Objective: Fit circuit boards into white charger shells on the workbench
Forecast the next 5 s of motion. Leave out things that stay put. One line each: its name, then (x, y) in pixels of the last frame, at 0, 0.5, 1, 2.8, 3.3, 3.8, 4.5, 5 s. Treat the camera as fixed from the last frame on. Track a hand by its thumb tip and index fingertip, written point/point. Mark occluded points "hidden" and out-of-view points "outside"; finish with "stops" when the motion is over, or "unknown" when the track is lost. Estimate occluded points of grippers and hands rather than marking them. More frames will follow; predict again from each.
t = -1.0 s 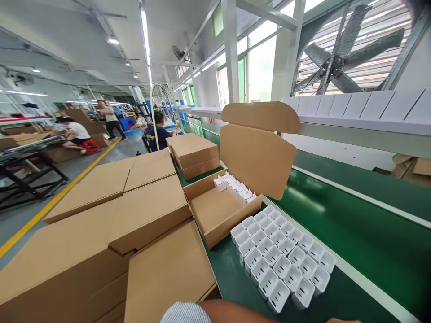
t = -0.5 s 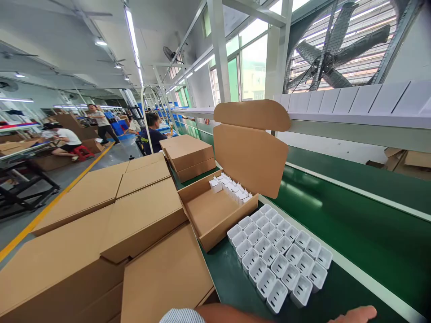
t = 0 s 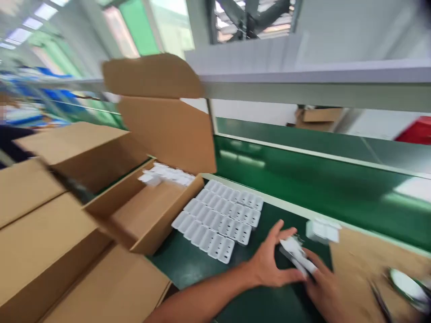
white charger with plug cap: (291, 249) (289, 250) (290, 249) hidden hidden (298, 263) (298, 264) (306, 227)
left hand: (310, 291)/(284, 222) (291, 253)/(281, 223) (292, 253)/(282, 223) unknown

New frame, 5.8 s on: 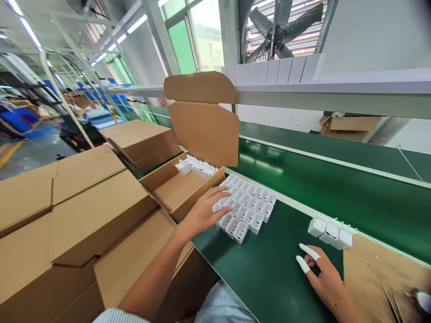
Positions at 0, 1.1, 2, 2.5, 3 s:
white charger shell: (240, 232) (241, 231) (285, 269) stops
left hand: (232, 207)/(233, 196) (238, 244)/(237, 241) (321, 247)/(334, 219) unknown
right hand: (302, 257)/(300, 246) (303, 259)/(302, 248) (310, 302)/(314, 293) outside/(313, 311) outside/(323, 322)

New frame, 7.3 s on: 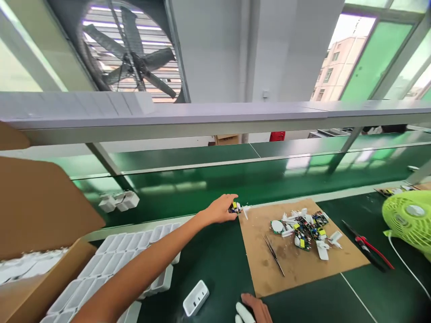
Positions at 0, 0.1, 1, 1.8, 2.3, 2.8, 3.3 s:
white charger shell: (196, 298) (196, 298) (199, 271) (195, 250) stops
circuit board with white plug cap: (236, 208) (240, 229) (229, 246) (205, 245) stops
left hand: (235, 215)/(239, 199) (236, 239)/(244, 217) (205, 287)/(209, 249) (201, 257)/(194, 234) stops

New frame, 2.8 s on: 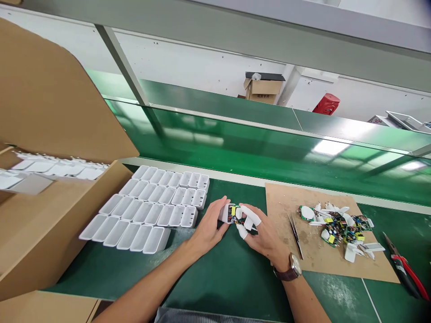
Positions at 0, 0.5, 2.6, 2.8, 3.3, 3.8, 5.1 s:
white charger shell: (225, 214) (225, 213) (229, 215) (224, 216) (231, 212) (234, 214) (237, 214)
circuit board with white plug cap: (235, 214) (235, 213) hidden hidden (233, 208) (230, 212) (237, 202)
left hand: (227, 220)/(228, 199) (228, 219)/(228, 199) (232, 223)/(227, 195) (226, 216)/(224, 196) (228, 222)/(218, 195) (230, 220)/(218, 194) (233, 223)/(223, 198)

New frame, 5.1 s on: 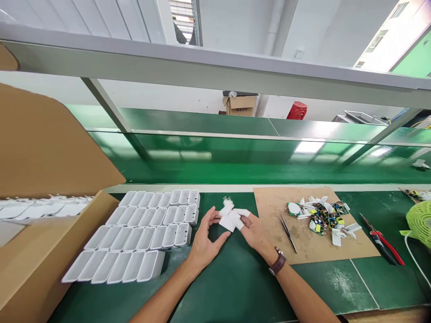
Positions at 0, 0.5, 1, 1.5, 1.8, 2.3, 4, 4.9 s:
white charger shell: (230, 221) (230, 221) (230, 226) (231, 224) (231, 224) (231, 198) (246, 197) (246, 197)
circuit board with white plug cap: (228, 209) (232, 209) (234, 221) (234, 220) (233, 218) hidden hidden hidden
left hand: (226, 230)/(214, 208) (220, 224)/(213, 204) (234, 232)/(235, 229) (235, 233)/(237, 226) (238, 231)/(238, 226) (233, 203)/(232, 199) unknown
right hand: (234, 220)/(229, 213) (233, 223)/(233, 215) (227, 236)/(231, 206) (228, 237)/(232, 206) (229, 235)/(232, 205) (229, 231)/(233, 212) (234, 226)/(231, 220) (234, 226)/(230, 220)

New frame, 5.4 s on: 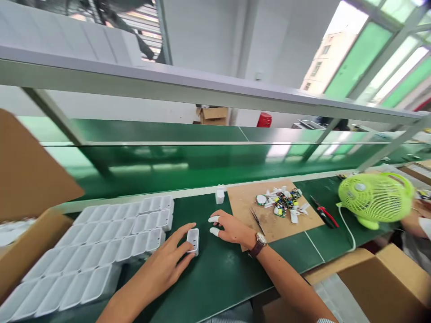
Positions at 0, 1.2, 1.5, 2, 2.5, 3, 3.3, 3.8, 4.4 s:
white charger shell: (193, 240) (195, 234) (194, 237) (195, 235) stops
circuit board with white plug cap: hidden (215, 229) (214, 226) (211, 227) (206, 229) (203, 231) (203, 231) stops
left hand: (190, 253)/(190, 257) (198, 239)/(197, 219) (202, 244)/(198, 223) unknown
right hand: (213, 230)/(209, 222) (216, 226)/(212, 224) (217, 238)/(216, 221) unknown

